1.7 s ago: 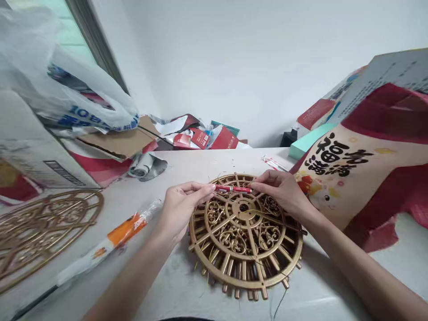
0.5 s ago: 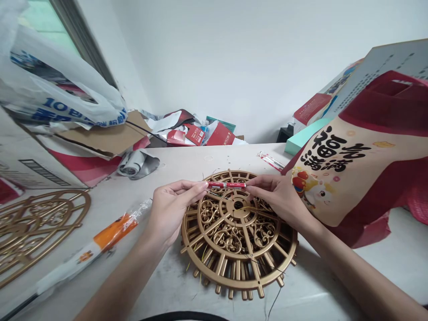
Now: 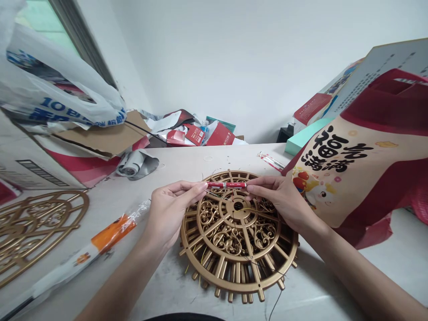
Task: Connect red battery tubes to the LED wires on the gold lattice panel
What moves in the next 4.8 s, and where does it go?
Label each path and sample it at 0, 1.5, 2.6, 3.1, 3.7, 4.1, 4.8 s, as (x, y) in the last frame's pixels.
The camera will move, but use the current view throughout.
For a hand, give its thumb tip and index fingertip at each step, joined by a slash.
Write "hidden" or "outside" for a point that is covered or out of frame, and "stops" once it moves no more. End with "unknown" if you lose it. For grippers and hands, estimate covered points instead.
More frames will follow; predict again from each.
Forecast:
left hand: (209, 185)/(204, 186) (208, 184)/(201, 185) (207, 183)/(202, 183) (209, 185)/(201, 185) (210, 185)/(203, 186) (210, 185)/(203, 179) (211, 183)/(205, 175)

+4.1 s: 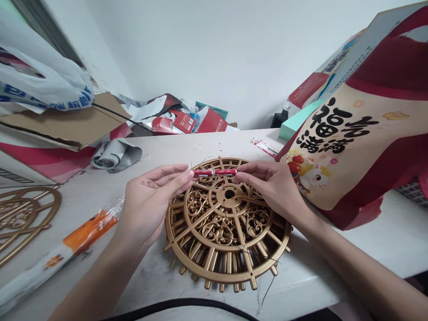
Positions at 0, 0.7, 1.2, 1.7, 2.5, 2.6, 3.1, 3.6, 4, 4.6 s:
red battery tube: (215, 172) (215, 170) (255, 162) (256, 165) (256, 165) (257, 164) (254, 165) (251, 168) (233, 166) (265, 170)
left hand: (195, 175)/(188, 169) (194, 172)/(187, 163) (224, 229)/(236, 228) (229, 236)/(240, 242) (229, 228)/(231, 233) (230, 221)/(228, 226) (208, 187)/(203, 186) (190, 176)/(188, 172) (184, 172)/(186, 171) (185, 173)/(184, 165)
right hand: (238, 175)/(236, 176) (233, 179)/(229, 172) (273, 141)/(269, 156) (273, 141)/(271, 163) (273, 141)/(271, 161) (273, 141)/(271, 161) (269, 143)/(265, 160) (257, 161)/(256, 162) (251, 164)/(249, 165) (263, 166)/(260, 164)

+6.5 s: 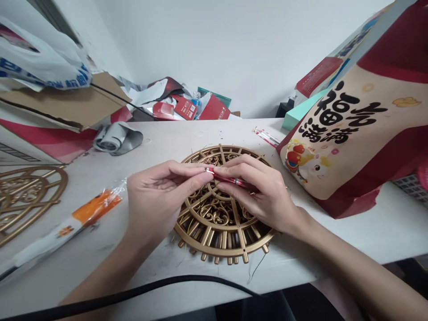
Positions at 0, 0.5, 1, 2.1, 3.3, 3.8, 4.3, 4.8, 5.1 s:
red battery tube: (231, 179) (215, 160) (215, 159) (209, 156) (206, 154) (205, 153) (208, 155) (211, 157) (211, 157)
left hand: (211, 176)/(205, 173) (187, 156)/(182, 158) (189, 157)/(183, 158) (183, 156)/(177, 159) (180, 156)/(174, 158) (180, 155)/(175, 157) (183, 157)/(177, 158) (185, 156)/(180, 158) (186, 156)/(182, 159)
right hand: (221, 188)/(214, 179) (249, 164)/(247, 169) (249, 180)/(249, 183) (241, 169)/(244, 172) (245, 151)/(237, 152) (242, 155)/(237, 167) (239, 157)/(242, 173) (240, 158)/(247, 175) (239, 159)/(245, 174)

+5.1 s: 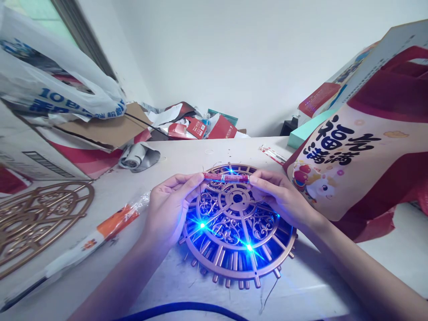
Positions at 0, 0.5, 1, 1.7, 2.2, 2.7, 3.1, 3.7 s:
red battery tube: (225, 177) (224, 176) (223, 177) (227, 180) (230, 182) (234, 184) stops
left hand: (204, 176)/(199, 179) (202, 175)/(196, 178) (201, 175)/(196, 177) (206, 177)/(200, 179) (209, 178)/(204, 180) (210, 180)/(205, 181) (211, 182)/(206, 184) (212, 183)/(206, 184)
right hand: (250, 180)/(256, 193) (251, 177)/(252, 194) (261, 167)/(259, 196) (255, 185)/(267, 193) (256, 171)/(264, 193) (256, 174)/(264, 193) (258, 173)/(264, 194) (259, 172)/(268, 194)

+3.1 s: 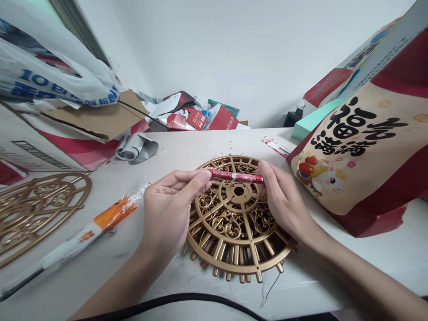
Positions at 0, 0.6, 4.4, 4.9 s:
red battery tube: (235, 176) (236, 176) (259, 148) (275, 141)
round gold lattice panel: (31, 211) (31, 211) hidden (141, 68)
right hand: (261, 164)/(267, 187) (262, 163)/(271, 187) (277, 149)/(268, 166) (299, 138)/(289, 152)

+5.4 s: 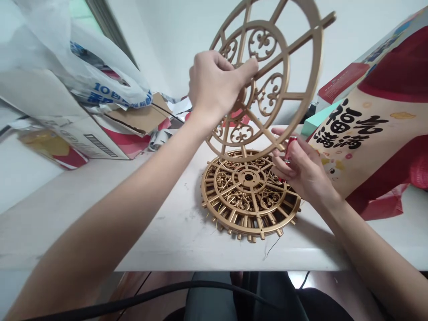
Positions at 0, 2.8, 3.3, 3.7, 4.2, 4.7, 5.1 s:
round gold lattice panel: (257, 76) (253, 172) (254, 175) (250, 176) stops
left hand: (256, 64)/(237, 85) (217, 155)/(217, 157) (218, 156)/(214, 160) (217, 155)/(216, 158) (218, 158)/(215, 162) (218, 156)/(213, 158) (216, 155)/(213, 159)

